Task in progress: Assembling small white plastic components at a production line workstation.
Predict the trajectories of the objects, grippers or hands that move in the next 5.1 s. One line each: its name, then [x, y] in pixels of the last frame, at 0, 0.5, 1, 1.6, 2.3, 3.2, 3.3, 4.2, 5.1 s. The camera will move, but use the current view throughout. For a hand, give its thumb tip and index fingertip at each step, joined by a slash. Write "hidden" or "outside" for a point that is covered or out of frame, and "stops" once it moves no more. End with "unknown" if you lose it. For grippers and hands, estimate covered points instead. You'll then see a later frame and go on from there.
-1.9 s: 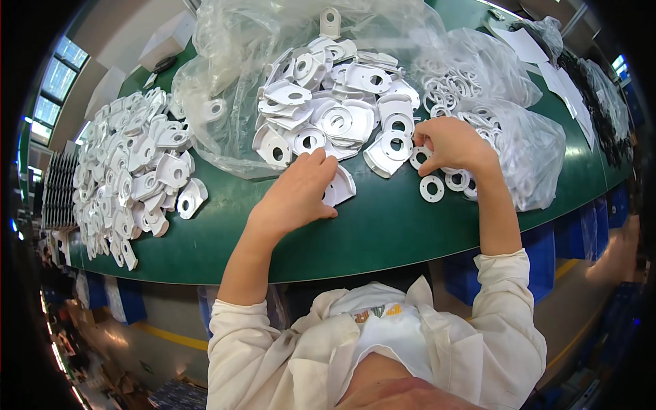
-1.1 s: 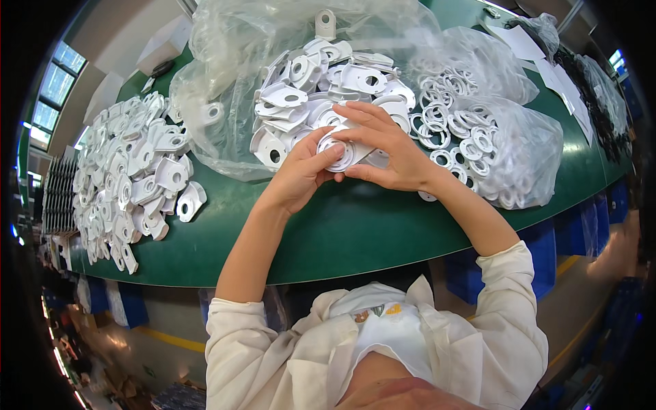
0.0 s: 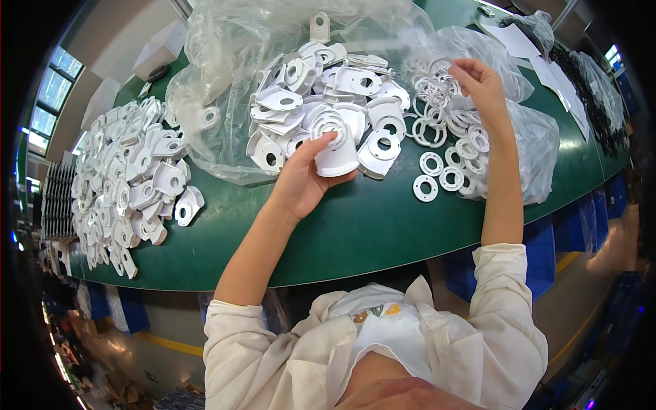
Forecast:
white plastic housing plate: [333, 146] [342, 147] [345, 148] [345, 152] [354, 173] [357, 159] [363, 163] [354, 154] hidden
flat white plastic washer: [329, 131] [343, 138] [345, 136] [346, 139] [359, 162] [356, 157] [355, 160] [353, 140] hidden
thin white split ring: [442, 70] [374, 109] [347, 134] [347, 138] [359, 161] [356, 156] [354, 159] [353, 140] hidden
left hand: [328, 139]/[335, 131] [344, 161]/[350, 134] [340, 153]/[353, 132] [344, 150]/[349, 133] [345, 152]/[340, 155] [344, 147]/[343, 153] [341, 148]/[338, 155] [347, 166]/[349, 134] [284, 164]/[264, 163]
right hand: [448, 75]/[447, 70] [383, 115]/[376, 104] [376, 144]/[365, 135] [372, 146]/[360, 139] [360, 146]/[360, 144] [359, 142]/[351, 138] [358, 145]/[353, 141] [363, 146]/[357, 130] [427, 147]/[426, 138]

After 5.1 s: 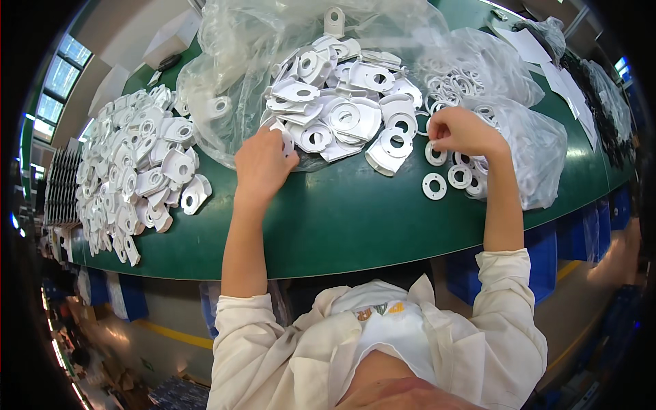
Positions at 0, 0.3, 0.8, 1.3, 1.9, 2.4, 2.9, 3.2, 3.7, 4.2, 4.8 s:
white plastic housing plate: [280, 140] [300, 133] [351, 151] [356, 149] [342, 137] [362, 146] [374, 157] [366, 157] [368, 168] [366, 134] [370, 159]
flat white plastic washer: [436, 154] [402, 100] [348, 138] [354, 136] [341, 127] [363, 134] [376, 146] [370, 145] [374, 158] [359, 124] [361, 155]
thin white split ring: hidden hidden hidden [453, 85] [368, 131] [377, 130] [377, 145] [370, 144] [374, 158] [359, 124] [361, 155]
left hand: [296, 156]/[275, 153] [291, 107]/[296, 115] [350, 133]/[359, 128] [358, 141]/[365, 133] [363, 146]/[352, 127] [366, 159]/[364, 131] [373, 160]/[378, 140] [369, 158]/[374, 140] [360, 148]/[358, 150] [351, 133]/[353, 129] [352, 138]/[346, 147]
right hand: [438, 146]/[437, 137] [411, 100]/[410, 93] [418, 97]/[417, 85] [457, 88]/[463, 85] [372, 138]/[361, 124] [380, 118]/[373, 110] [375, 137]/[364, 125] [373, 131]/[365, 122] [373, 139]/[378, 139] [378, 115]/[370, 119] [370, 139]/[370, 137]

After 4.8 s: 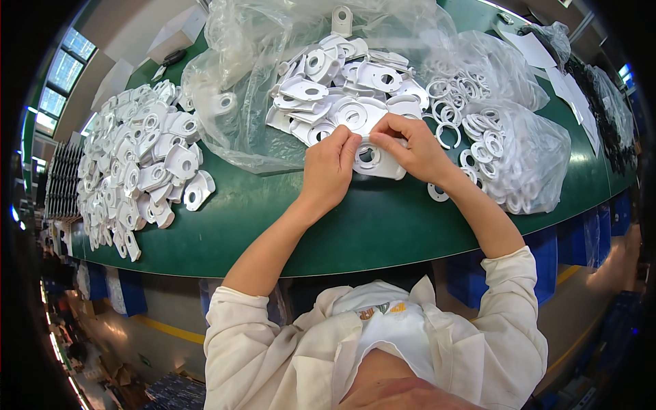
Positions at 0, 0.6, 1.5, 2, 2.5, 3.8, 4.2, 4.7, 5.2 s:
white plastic housing plate: [376, 159] [376, 139] hidden hidden hidden hidden hidden hidden hidden
white plastic housing plate: [398, 157] [398, 157] [398, 157] [395, 158] [367, 136] [367, 139] [379, 152] [381, 161] [376, 155]
flat white plastic washer: [367, 155] [372, 129] hidden hidden hidden hidden hidden hidden hidden
flat white plastic washer: [439, 190] [439, 190] [439, 190] [429, 190] [368, 122] [367, 128] [381, 140] [385, 149] [383, 149]
thin white split ring: [367, 155] [372, 129] hidden hidden hidden hidden hidden hidden hidden
thin white split ring: hidden hidden hidden hidden hidden [413, 78] [383, 138] [384, 148] [383, 148]
left hand: [358, 137]/[351, 146] [372, 153]/[355, 119] [184, 109]/[174, 100] [393, 190]/[399, 164] [369, 152]/[364, 130] [369, 141]/[367, 126] [379, 164]/[381, 135] [382, 159]/[388, 143] [380, 159]/[382, 142]
right hand: [376, 139]/[376, 137] [380, 121]/[386, 126] [434, 128]/[434, 120] [433, 185]/[433, 175] [398, 127]/[399, 118] [425, 83]/[419, 76] [391, 128]/[378, 123] [384, 142]/[371, 135] [388, 131]/[382, 132]

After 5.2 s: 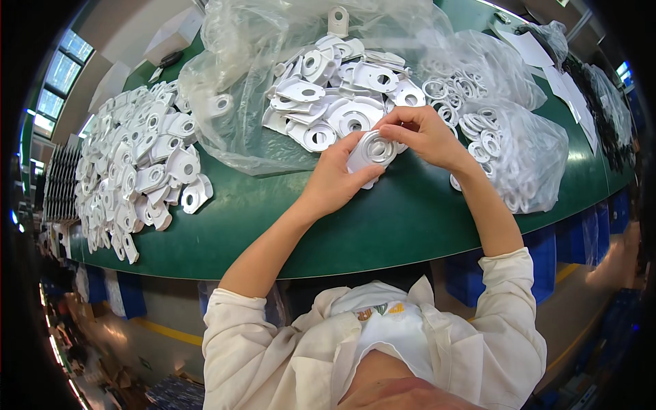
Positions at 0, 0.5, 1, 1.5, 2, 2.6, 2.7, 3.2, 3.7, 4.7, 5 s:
white plastic housing plate: [371, 155] [374, 159] [384, 150] [383, 151] [383, 145] [215, 86] hidden hidden hidden hidden hidden
white plastic housing plate: [402, 122] [402, 122] [402, 122] [402, 122] [402, 122] [402, 122] [402, 122] [402, 122] [373, 130] [373, 148] [375, 152]
flat white plastic washer: [378, 149] [376, 148] [376, 152] [370, 142] [382, 134] hidden hidden hidden hidden hidden hidden
thin white split ring: [378, 148] [377, 148] [378, 150] [372, 141] [383, 133] hidden hidden hidden hidden hidden hidden
thin white split ring: hidden hidden hidden hidden hidden hidden [440, 109] [439, 106] [409, 126] [383, 134] [379, 141]
left hand: [376, 160]/[377, 142] [360, 140]/[362, 151] [367, 139]/[373, 150] [369, 139]/[366, 146] [377, 166]/[361, 148] [209, 104]/[219, 100] [152, 113]/[161, 104] [380, 142]/[369, 110] [370, 141]/[362, 120] [368, 157]/[380, 134] [372, 165]/[383, 134]
right hand: [383, 131]/[378, 132] [383, 128]/[378, 130] [383, 132]/[377, 134] [382, 130]/[379, 132] [371, 138]/[385, 134] [429, 107]/[427, 98] [446, 106]/[448, 98] [446, 105]/[451, 95] [392, 124]/[389, 115] [389, 122]/[376, 113] [383, 131]/[369, 122]

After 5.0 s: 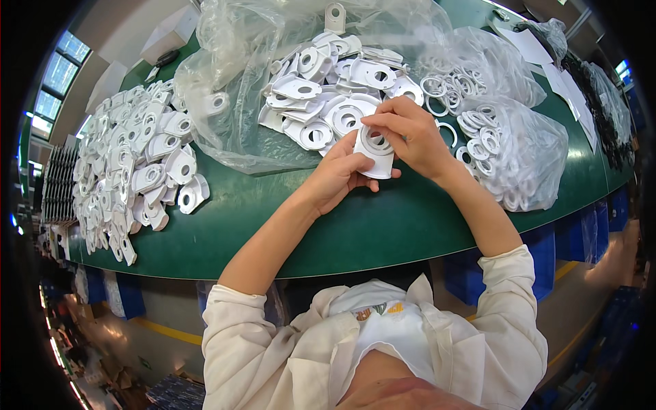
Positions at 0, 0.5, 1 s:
left hand: [370, 163]/[381, 132] [367, 153]/[373, 133] [362, 137]/[380, 128]

